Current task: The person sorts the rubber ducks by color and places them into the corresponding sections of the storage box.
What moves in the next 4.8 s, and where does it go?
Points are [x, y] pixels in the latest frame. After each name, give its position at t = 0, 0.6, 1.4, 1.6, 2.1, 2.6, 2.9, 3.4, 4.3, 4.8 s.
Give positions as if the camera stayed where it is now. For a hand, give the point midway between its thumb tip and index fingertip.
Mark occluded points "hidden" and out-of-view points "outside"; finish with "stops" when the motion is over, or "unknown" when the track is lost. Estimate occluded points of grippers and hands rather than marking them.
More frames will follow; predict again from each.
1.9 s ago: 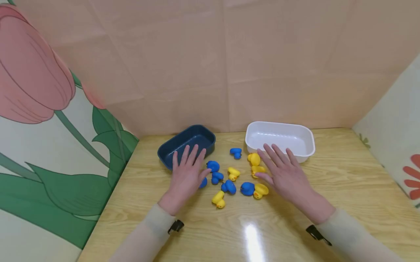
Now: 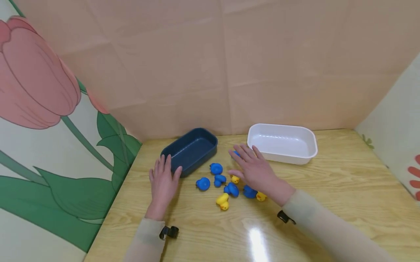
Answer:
dark blue plastic tray: [190, 151] [190, 151] [190, 151] [189, 151] [191, 150] [196, 148] [200, 147] [203, 145] stops
left hand: [183, 162] [177, 163] [175, 164] [176, 164] [175, 161] [178, 156] [180, 153] [184, 149] [188, 146] [188, 146]
right hand: [238, 162] [227, 159] [221, 155] [220, 155] [221, 156] [225, 158] unknown

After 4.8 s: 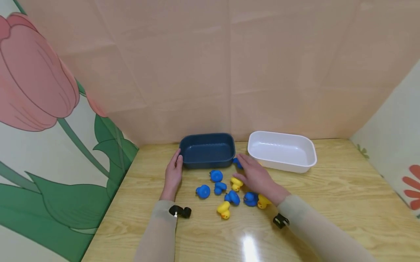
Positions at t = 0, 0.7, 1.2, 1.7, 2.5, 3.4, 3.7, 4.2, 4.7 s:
blue rubber duck: [238, 163] [238, 167] [239, 170] [241, 168] [230, 152] [220, 146] [216, 145] [215, 156] [215, 156]
right hand: [244, 165] [244, 169] [244, 171] [246, 169] [237, 154] [227, 147] [224, 144] [225, 143] [227, 150]

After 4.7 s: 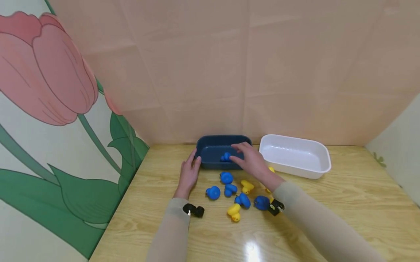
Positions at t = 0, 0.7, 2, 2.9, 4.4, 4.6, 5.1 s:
blue rubber duck: [230, 189] [230, 189] [230, 189] [230, 189] [239, 155] [240, 154] [241, 152]
right hand: [239, 152] [237, 164] [238, 187] [239, 186] [249, 154] [251, 152] [253, 150]

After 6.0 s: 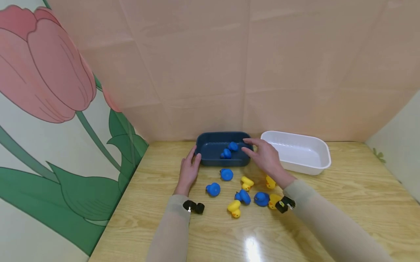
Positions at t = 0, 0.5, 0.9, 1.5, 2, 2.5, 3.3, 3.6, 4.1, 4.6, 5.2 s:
blue rubber duck: [261, 199] [261, 199] [261, 199] [261, 199] [261, 199] [261, 199] [262, 198] [261, 196] [260, 185] [256, 173] [250, 157]
right hand: [251, 145] [255, 153] [258, 163] [265, 180] [268, 191] [268, 196] [268, 199] [268, 198] [268, 188] [263, 175] [257, 158]

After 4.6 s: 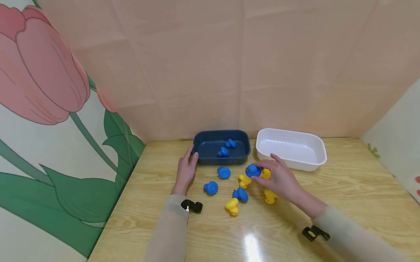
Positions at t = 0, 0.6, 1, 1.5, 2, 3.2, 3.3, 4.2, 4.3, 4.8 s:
blue rubber duck: [253, 171] [247, 155] [245, 149] [242, 146] stops
right hand: [260, 173] [254, 156] [252, 151] [250, 147] [248, 145] [233, 161] [233, 164] [234, 171] stops

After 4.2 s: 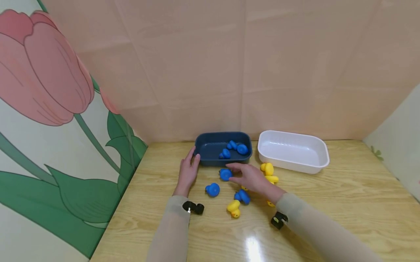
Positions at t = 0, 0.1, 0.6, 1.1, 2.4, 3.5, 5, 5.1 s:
blue rubber duck: [226, 175] [226, 175] [225, 174] [226, 175] [230, 159] [237, 152] [235, 149] [235, 149]
right hand: [235, 172] [236, 173] [235, 172] [236, 174] [241, 159] [250, 148] [229, 169] [227, 171]

